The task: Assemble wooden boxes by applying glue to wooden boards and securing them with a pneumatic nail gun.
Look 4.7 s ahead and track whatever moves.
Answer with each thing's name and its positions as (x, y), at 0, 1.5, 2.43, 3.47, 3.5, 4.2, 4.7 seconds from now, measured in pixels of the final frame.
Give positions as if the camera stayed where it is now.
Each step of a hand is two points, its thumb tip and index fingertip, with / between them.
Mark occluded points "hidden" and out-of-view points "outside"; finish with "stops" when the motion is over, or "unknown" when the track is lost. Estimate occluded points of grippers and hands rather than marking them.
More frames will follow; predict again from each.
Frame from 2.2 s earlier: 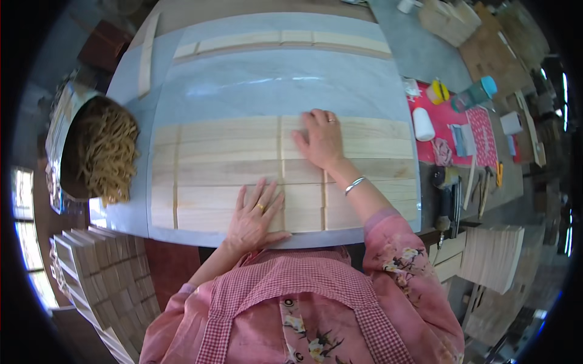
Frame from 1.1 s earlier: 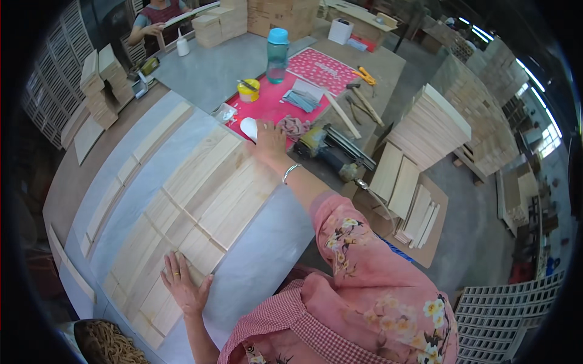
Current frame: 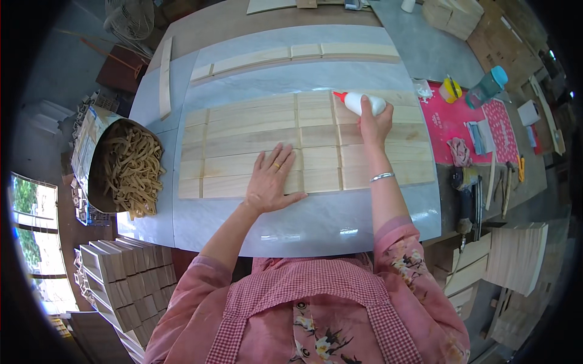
white glue bottle with red nozzle: (363, 104) (443, 150) (374, 151) (366, 164) (362, 162) (335, 112) (325, 117)
left hand: (304, 193)/(292, 152) (301, 190)/(298, 166) unknown
right hand: (365, 98)/(376, 103) (452, 153)/(451, 153) (377, 150)/(388, 149) (377, 172)/(386, 152) (374, 168)/(383, 147) (341, 109)/(352, 110) (329, 113)/(345, 109)

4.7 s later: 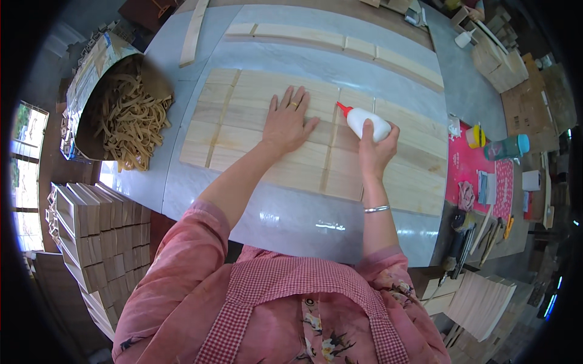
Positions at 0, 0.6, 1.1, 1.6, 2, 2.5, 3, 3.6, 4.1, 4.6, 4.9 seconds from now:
white glue bottle with red nozzle: (366, 124) (355, 214) (340, 181) (251, 78) (236, 104) (221, 169) (226, 169) (159, 144) (154, 141) (164, 115) (169, 102)
left hand: (315, 116)/(305, 92) (313, 150)/(307, 119) (276, 124)/(271, 97) (224, 97)/(224, 82) (223, 95)/(223, 80) (212, 124)/(212, 105) (200, 122)/(200, 104) (174, 132)/(175, 117) (174, 132)/(174, 116) unknown
right hand: (369, 120)/(384, 121) (354, 213)/(375, 204) (359, 178)/(369, 168) (265, 80)/(285, 74) (253, 107)/(269, 96) (238, 168)/(250, 152) (253, 167)/(273, 142) (193, 124)/(198, 99) (191, 125)/(190, 100) (202, 97)/(203, 73) (207, 85)/(208, 62)

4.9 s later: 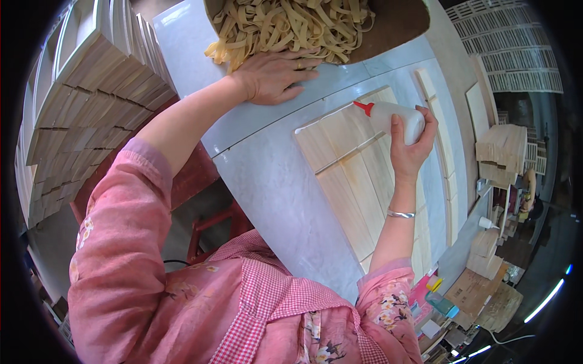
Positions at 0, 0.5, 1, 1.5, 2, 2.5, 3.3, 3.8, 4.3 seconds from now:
white glue bottle with red nozzle: (395, 121) (406, 114) (417, 106) (414, 129) (412, 271) (423, 274) (418, 293) stops
grooved wooden strip that folds into a box frame: (422, 187) (422, 187) (422, 187) (422, 187) (422, 187) (422, 187) (438, 209) (408, 236) (340, 269)
left hand: (297, 84)/(312, 71) (295, 86)/(310, 71) (295, 86)/(310, 71) (291, 85)/(308, 70) (270, 60)/(292, 51) (304, 91)/(324, 79) (399, 114)/(397, 108) (351, 197)/(364, 190) (326, 227)/(342, 219)
right hand: (393, 116)/(418, 108) (402, 108)/(426, 103) (414, 101)/(436, 99) (423, 129)/(436, 132) (410, 278)/(414, 285) (418, 278)/(426, 278) (426, 280)/(431, 274) (388, 283)/(397, 275) (320, 282)/(324, 285)

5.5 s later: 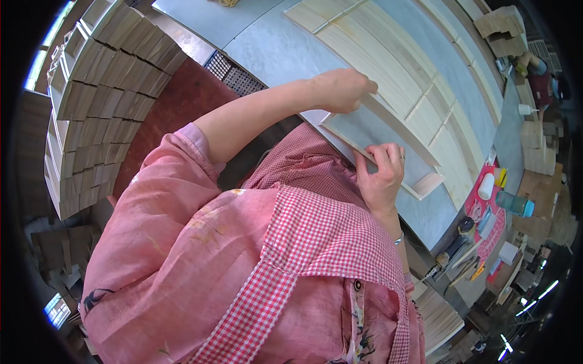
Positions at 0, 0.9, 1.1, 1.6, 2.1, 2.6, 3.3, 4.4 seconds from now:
crumpled pink rag: (476, 212) (476, 212) (476, 212) (473, 211) (469, 209) (495, 198) (480, 224) (488, 213)
left hand: (347, 97)/(365, 92) (269, 21)/(279, 10) (270, 26)/(282, 14) (281, 20)/(291, 7) (407, 63)/(411, 58) (490, 170)/(484, 188) (464, 123)/(463, 125) (304, 128)/(351, 78)
right hand: (360, 154)/(367, 153) (376, 146)/(389, 132) (380, 143)/(391, 131) (426, 151)/(439, 143) (468, 202)/(470, 203) (483, 187)/(494, 187) (488, 215)/(488, 218) (402, 196)/(439, 163)

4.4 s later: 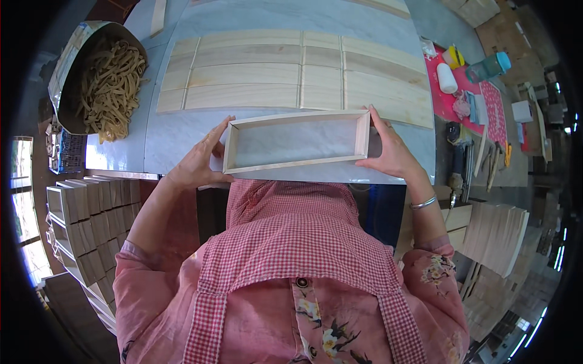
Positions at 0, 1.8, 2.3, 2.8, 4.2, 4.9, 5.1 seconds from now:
grooved wooden strip that folds into a box frame: (297, 140) (308, 144) (300, 148) (300, 148) (319, 140) stops
tan rubber band: hidden hidden (76, 92) (291, 134) (315, 163) (314, 158) (316, 159)
left hand: (232, 182)/(230, 117) (171, 107)/(162, 92) (77, 91)/(82, 89) (293, 100)/(299, 107) (247, 169)/(240, 155) (242, 145)/(248, 135) (239, 140)/(242, 136)
right hand: (360, 164)/(371, 107) (395, 178)/(403, 131) (423, 157)/(427, 143) (341, 146)/(344, 109) (378, 182)/(393, 179) (387, 155)/(384, 148) (392, 158)/(390, 153)

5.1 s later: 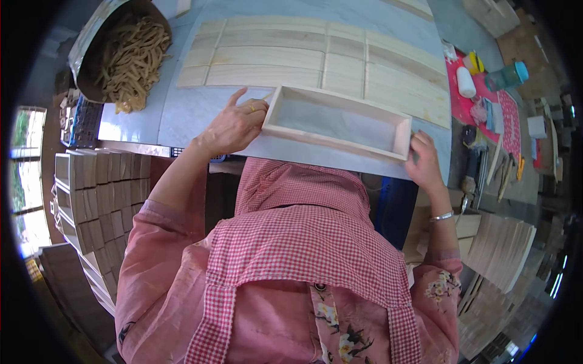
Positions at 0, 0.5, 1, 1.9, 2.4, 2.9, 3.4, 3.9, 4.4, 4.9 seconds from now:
grooved wooden strip that folds into a box frame: (336, 122) (326, 133) (324, 133) (326, 130) (325, 130) (330, 130) stops
tan rubber band: (332, 144) (325, 157) hidden hidden (323, 157) (325, 157) hidden hidden hidden hidden
left hand: (256, 119)/(259, 116) (256, 113)/(260, 111) (255, 151)/(258, 97) (257, 148)/(258, 101) (259, 93)/(262, 98) (252, 129)/(250, 113) (255, 146)/(255, 125) (226, 88)/(234, 88) (218, 76)/(225, 78) (204, 79)/(214, 84)
right hand: (407, 151)/(405, 146) (404, 134)/(402, 132) (385, 182)/(400, 127) (394, 167)/(400, 120) (399, 119)/(399, 126) (394, 158)/(396, 155) (389, 166)/(391, 158) (421, 123)/(425, 119) (443, 92)/(453, 90) (463, 80)/(470, 88)

